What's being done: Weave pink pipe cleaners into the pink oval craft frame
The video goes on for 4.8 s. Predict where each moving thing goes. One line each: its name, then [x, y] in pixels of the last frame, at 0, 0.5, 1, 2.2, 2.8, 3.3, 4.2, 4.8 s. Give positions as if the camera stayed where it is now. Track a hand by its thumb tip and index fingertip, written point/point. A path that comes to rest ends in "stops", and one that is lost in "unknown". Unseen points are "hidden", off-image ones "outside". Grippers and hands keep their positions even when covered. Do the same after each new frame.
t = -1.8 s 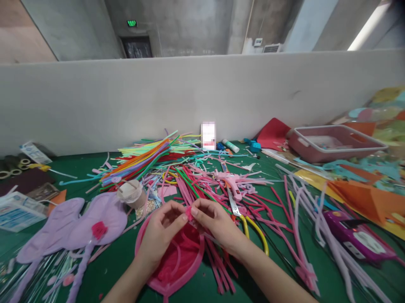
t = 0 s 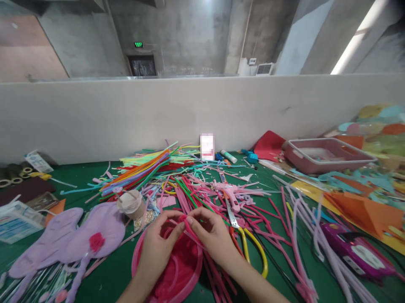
scissors with red and yellow handles: [239, 234] [239, 234] [239, 234] [239, 234] [239, 233] [239, 232] [216, 237] [215, 230]
small pink pipe cleaner flower: [185, 221] [183, 219] [185, 220] [181, 220] [178, 217] [170, 213] [176, 217] [183, 220]
long translucent glue stick: hidden hidden hidden hidden [201, 244] [224, 261] [217, 266] [217, 266]
left hand: [184, 222]/[183, 220] [183, 221]/[183, 225] [186, 219]/[186, 229] [182, 219]/[183, 223] [179, 214]/[180, 217] [168, 209]/[168, 214] [179, 209]/[180, 213] [185, 220]/[188, 221]
right hand: [187, 217]/[185, 223] [186, 222]/[181, 219] [190, 220]/[184, 221] [185, 220]/[179, 217] [210, 216]/[206, 208] [248, 251]/[242, 223] [208, 253]/[212, 222] [210, 239]/[209, 221]

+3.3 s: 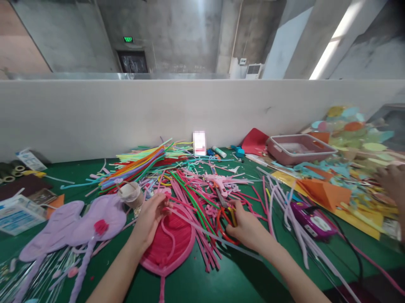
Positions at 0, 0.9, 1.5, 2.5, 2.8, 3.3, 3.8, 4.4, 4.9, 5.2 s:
scissors with red and yellow handles: [226, 212] [206, 212] [205, 208] [200, 218] [201, 218] [211, 219] [216, 220] stops
small pink pipe cleaner flower: [168, 198] [174, 199] [179, 201] [179, 201] [178, 199] [176, 198] [183, 204] [184, 208] [185, 206] [184, 204]
left hand: [166, 194]/[166, 199] [176, 192]/[177, 196] [181, 200]/[184, 202] [181, 201]/[180, 208] [180, 202]/[180, 207] [177, 198]/[178, 207] [182, 206]/[184, 213] [185, 209]/[184, 218] [185, 207]/[185, 215] [184, 205]/[185, 209]
right hand: [233, 226]/[229, 206] [200, 226]/[203, 203] [201, 216]/[201, 203] [191, 215]/[198, 211] [193, 214]/[199, 209] [211, 211]/[216, 207] [187, 202]/[185, 199] [188, 206]/[186, 209] [184, 202]/[187, 207] [184, 201]/[186, 206]

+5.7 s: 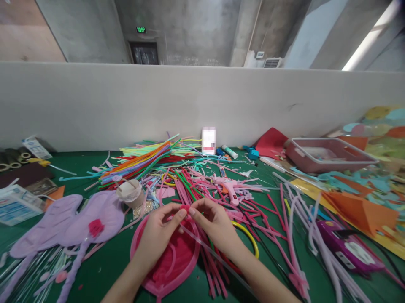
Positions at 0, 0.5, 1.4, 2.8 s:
small pink pipe cleaner flower: [187, 209] [187, 209] [174, 246] [164, 264]
left hand: [188, 210]/[189, 212] [186, 212]/[188, 212] [152, 273]/[158, 269] [162, 273]/[165, 270]
right hand: [188, 208]/[189, 212] [189, 210]/[187, 212] [169, 243]/[175, 246] [165, 249]/[173, 246]

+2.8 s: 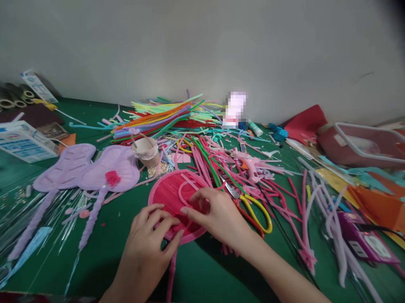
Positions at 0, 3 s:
square brown box of beads: [51, 133] [170, 195]
right hand: [182, 209]/[190, 207] [195, 192]/[192, 191]

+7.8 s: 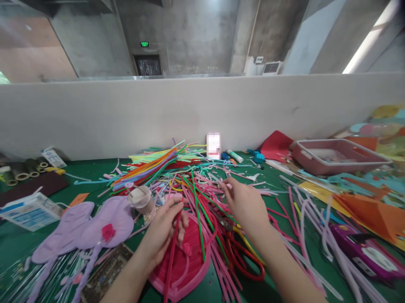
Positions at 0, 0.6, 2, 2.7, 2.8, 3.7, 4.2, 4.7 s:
long translucent glue stick: hidden [222, 232] [230, 235] [231, 234] [230, 234] [232, 237] [225, 243] [225, 241]
long deep pink pipe cleaner: [173, 248] [177, 251] [175, 254] [177, 252] [178, 252] [180, 249] stops
left hand: [186, 202]/[186, 202] [191, 208]/[188, 209] [196, 212]/[196, 218] [199, 215]/[196, 221] [200, 216]/[197, 219] [195, 211]/[192, 223] [198, 217]/[198, 226] [198, 221]/[199, 232]
right hand: [223, 187]/[220, 189] [195, 213]/[190, 213] [196, 212]/[196, 214] [194, 213]/[197, 217] [195, 213]/[198, 217] [197, 217]/[195, 220] [199, 216]/[201, 227] [199, 222]/[202, 233]

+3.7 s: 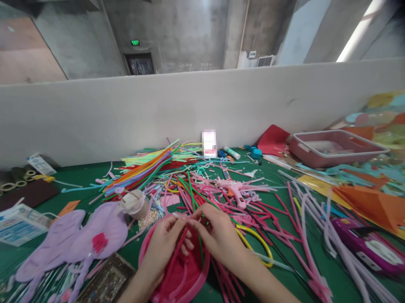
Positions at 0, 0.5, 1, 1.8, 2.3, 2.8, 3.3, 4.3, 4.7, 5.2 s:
long translucent glue stick: [231, 240] [224, 249] [224, 246] [223, 236] [224, 237] [229, 234] [246, 237] [210, 246] [219, 238] [226, 233]
long deep pink pipe cleaner: [175, 258] [177, 257] [177, 258] [186, 256] [178, 261] [187, 259] [168, 260] [168, 205] [189, 228] [193, 224]
left hand: [191, 215]/[188, 228] [193, 222]/[195, 231] [194, 226]/[196, 238] [197, 227]/[198, 230] [197, 224]/[193, 234] [201, 231]/[195, 239] [193, 226]/[187, 239] [178, 230]/[192, 227] [186, 228]/[194, 228] [186, 225]/[190, 226]
right hand: [193, 220]/[191, 224] [194, 222]/[198, 232] [195, 227]/[199, 238] [191, 222]/[196, 226] [195, 218]/[194, 220] [199, 214]/[196, 217] [198, 224]/[192, 229] [187, 252]/[187, 255] [190, 230]/[190, 233] [194, 217]/[189, 218]

